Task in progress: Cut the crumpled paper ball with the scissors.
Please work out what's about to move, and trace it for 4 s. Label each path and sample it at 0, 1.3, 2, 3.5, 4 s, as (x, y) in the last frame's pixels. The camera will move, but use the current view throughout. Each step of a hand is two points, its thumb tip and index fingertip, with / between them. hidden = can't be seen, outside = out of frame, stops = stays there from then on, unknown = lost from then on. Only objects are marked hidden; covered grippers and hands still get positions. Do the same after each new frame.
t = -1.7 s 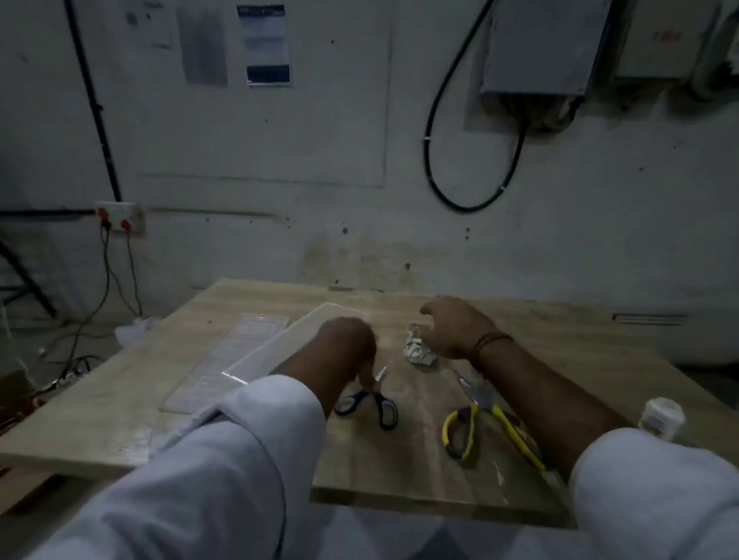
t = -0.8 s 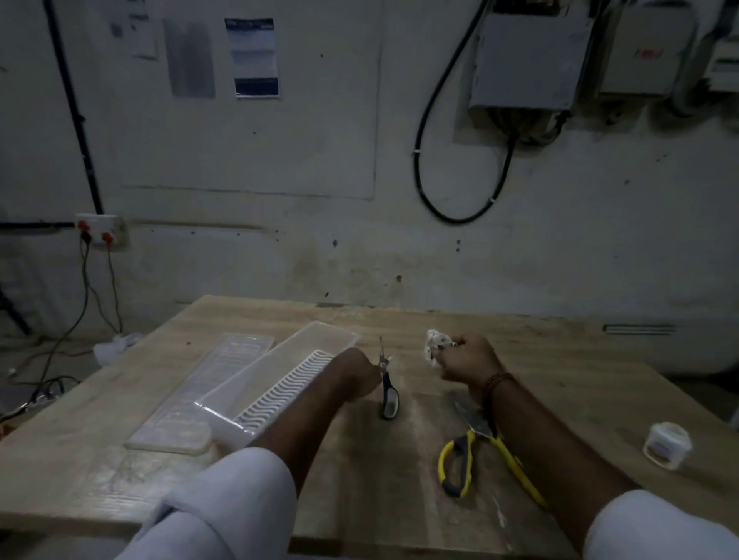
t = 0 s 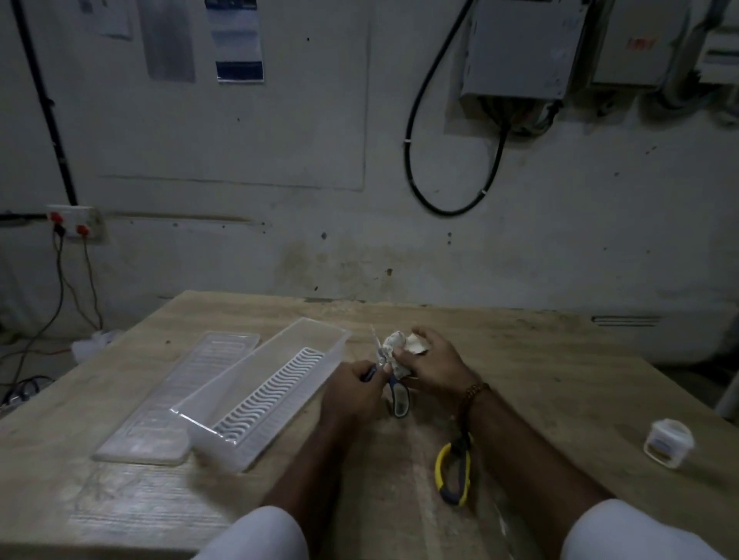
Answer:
crumpled white paper ball: (401, 349) (453, 297) (402, 350) (391, 346) (460, 281)
left hand: (387, 365)/(385, 388) (390, 368)/(385, 392) (381, 359)/(382, 381) (387, 371)/(376, 398) (394, 374)/(368, 403)
right hand: (392, 351)/(407, 331) (446, 305)/(443, 306) (413, 347)/(401, 344) (383, 346)/(384, 343) (460, 280)/(455, 280)

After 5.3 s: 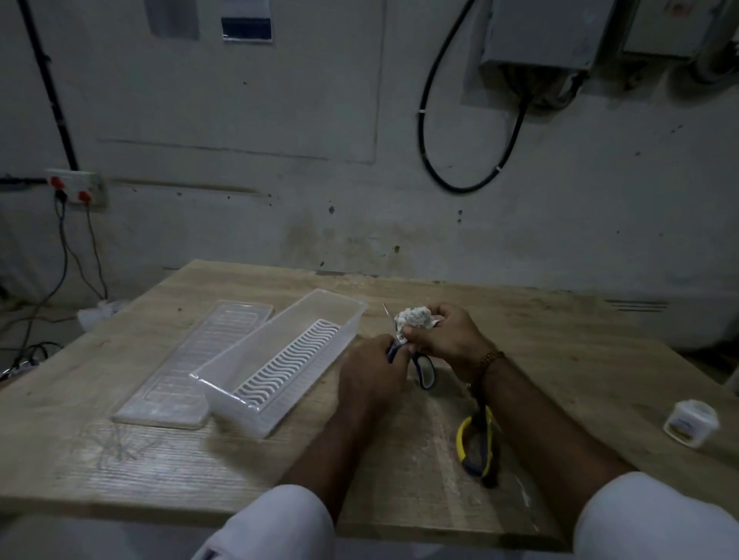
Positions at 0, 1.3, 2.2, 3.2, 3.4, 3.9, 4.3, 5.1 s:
small blue-handled scissors: (406, 350) (410, 350) (391, 348) (410, 349) (405, 347) (400, 354) (404, 354) (390, 335)
crumpled white paper ball: (416, 320) (397, 322) (394, 326) (455, 280) (418, 307) (391, 332) (397, 319) (449, 290)
left hand: (409, 344)/(402, 363) (421, 343)/(403, 359) (406, 351)/(395, 365) (423, 346)/(409, 366) (417, 345)/(407, 364) (410, 356)/(401, 363) (412, 351)/(400, 366) (399, 332)/(392, 335)
right hand: (401, 333)/(413, 318) (398, 334)/(387, 309) (390, 345)/(390, 321) (442, 288)/(462, 274) (419, 319)/(420, 304) (398, 333)/(387, 325) (402, 325)/(388, 314) (441, 290)/(451, 283)

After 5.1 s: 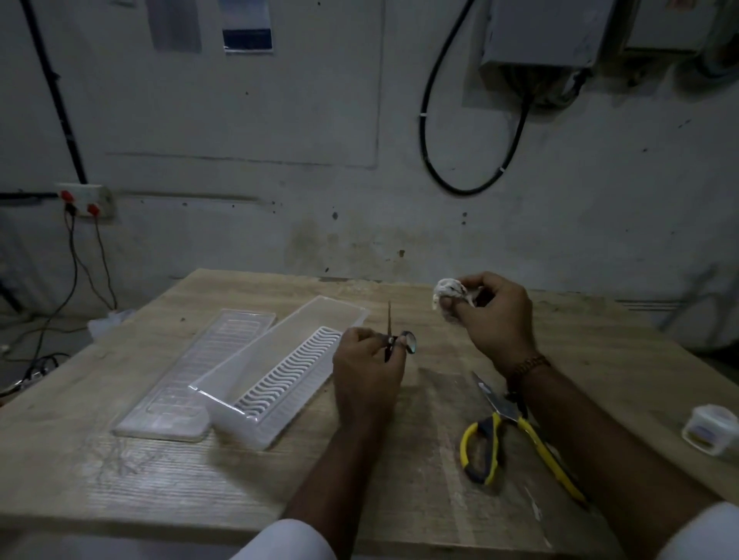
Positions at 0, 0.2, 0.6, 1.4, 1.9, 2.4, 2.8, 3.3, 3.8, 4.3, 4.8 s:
small blue-handled scissors: (393, 342) (397, 346) (398, 337) (399, 346) (408, 344) (406, 338) (406, 347) (403, 344) (409, 351) stops
crumpled white paper ball: (451, 294) (454, 312) (475, 317) (461, 357) (478, 353) (438, 357) (434, 351) (449, 366) (436, 336) (409, 333) (411, 330)
left hand: (401, 339)/(395, 342) (398, 355)/(393, 358) (406, 342)/(396, 343) (386, 362)/(396, 343) (406, 370)/(391, 346) (404, 350)/(402, 351) (408, 348)/(403, 363) (407, 345)/(404, 358) (418, 349)/(411, 364) (414, 354)/(414, 359) (423, 355)/(419, 357)
right hand: (443, 294)/(454, 287) (446, 311)/(459, 298) (465, 319)/(479, 304) (450, 353)/(467, 343) (465, 341)/(479, 344) (434, 354)/(430, 357) (435, 338)/(431, 353) (438, 348)/(449, 351) (442, 316)/(441, 341) (416, 339)/(429, 332) (413, 334)/(438, 324)

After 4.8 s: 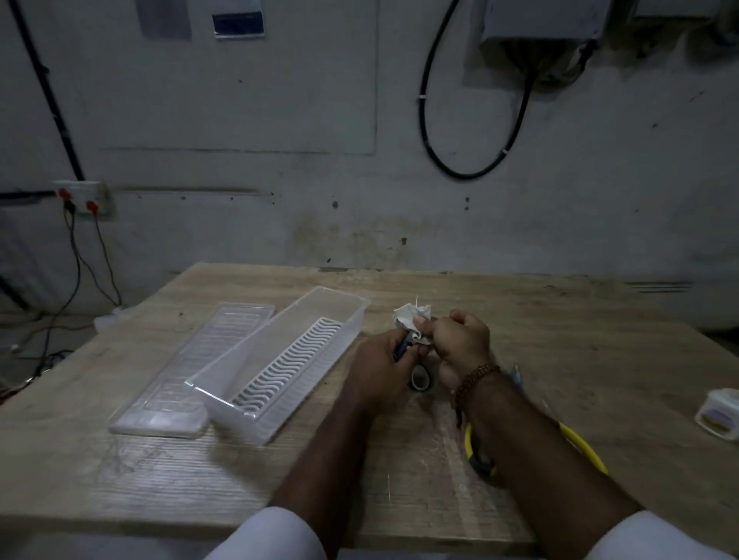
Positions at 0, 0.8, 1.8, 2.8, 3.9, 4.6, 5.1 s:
crumpled white paper ball: (412, 319) (413, 314) (418, 323) (406, 307) (405, 304) (408, 300) (425, 300)
left hand: (424, 345)/(421, 347) (419, 345)/(412, 356) (425, 342)/(423, 341) (416, 346)/(407, 355) (424, 347)/(410, 352) (419, 343)/(402, 355) (421, 345)/(405, 360)
right hand: (414, 323)/(440, 312) (414, 314)/(441, 308) (428, 324)/(438, 318) (417, 331)/(401, 327) (405, 320)/(398, 316) (408, 327)/(403, 320) (436, 284)/(442, 284)

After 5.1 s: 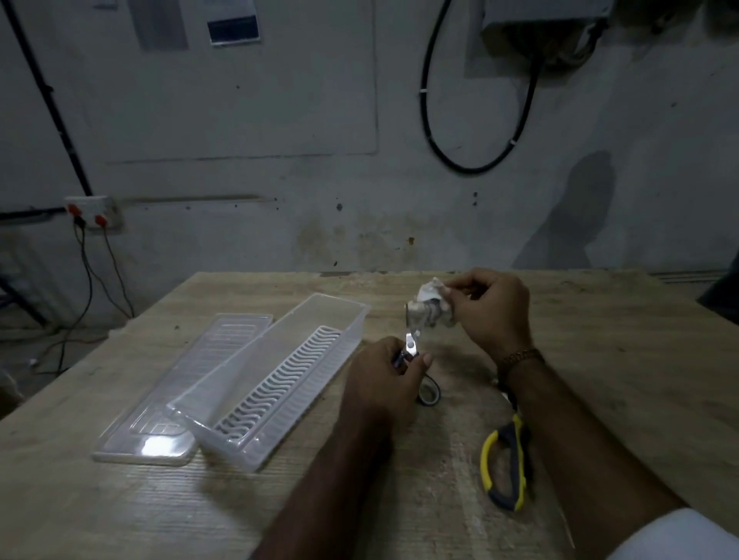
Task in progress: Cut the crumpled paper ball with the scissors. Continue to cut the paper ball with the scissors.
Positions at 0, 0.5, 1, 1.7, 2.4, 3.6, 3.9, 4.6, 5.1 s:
small blue-handled scissors: (413, 354) (400, 344) (405, 353) (419, 356) (418, 368) stops
crumpled white paper ball: (430, 305) (397, 322) (398, 324) (473, 272) (564, 313) (470, 303) (477, 303) (496, 301) (505, 295)
yellow-handled pliers: (510, 448) (510, 448) (510, 448) (510, 448) (510, 448) (495, 316) (499, 324) (528, 328) (528, 331)
left hand: (426, 353)/(409, 371) (410, 339)/(411, 341) (414, 348)/(410, 360) (435, 356)/(415, 368) (548, 436)/(499, 419) (484, 311)/(480, 329) (482, 315)/(481, 336) (510, 319)/(494, 347) (518, 324)/(496, 350)
right hand: (441, 286)/(447, 286) (405, 316)/(409, 314) (400, 327)/(400, 322) (487, 264)/(485, 263) (581, 294)/(576, 294) (487, 306)/(477, 305) (485, 309)/(477, 304) (505, 297)/(492, 304) (513, 286)/(503, 293)

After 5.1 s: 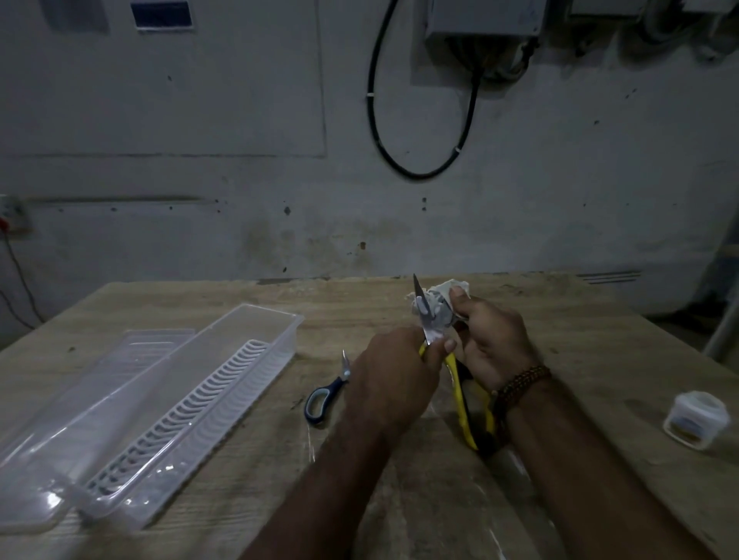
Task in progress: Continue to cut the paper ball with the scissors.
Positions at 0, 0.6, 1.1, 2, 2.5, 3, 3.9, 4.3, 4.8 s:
crumpled white paper ball: (441, 301) (466, 294) (423, 304) (428, 309) (480, 272) (401, 284) (409, 315) (401, 328) (409, 296)
yellow-handled pliers: (439, 350) (417, 353) (405, 340) (425, 353) (446, 371) (415, 353) (425, 367) stops
left hand: (451, 332)/(431, 360) (431, 333)/(419, 368) (414, 315)/(411, 351) (436, 333)/(423, 367) (456, 352)/(438, 387) (416, 340)/(411, 369) (427, 348)/(425, 373) (417, 357)/(415, 387) (437, 354)/(421, 383)
right hand: (449, 292)/(440, 299) (469, 282)/(466, 286) (435, 307)/(425, 301) (432, 301)/(424, 304) (486, 265)/(478, 266) (419, 300)/(411, 278) (431, 321)/(410, 289) (410, 343)/(401, 324) (421, 304)/(414, 284)

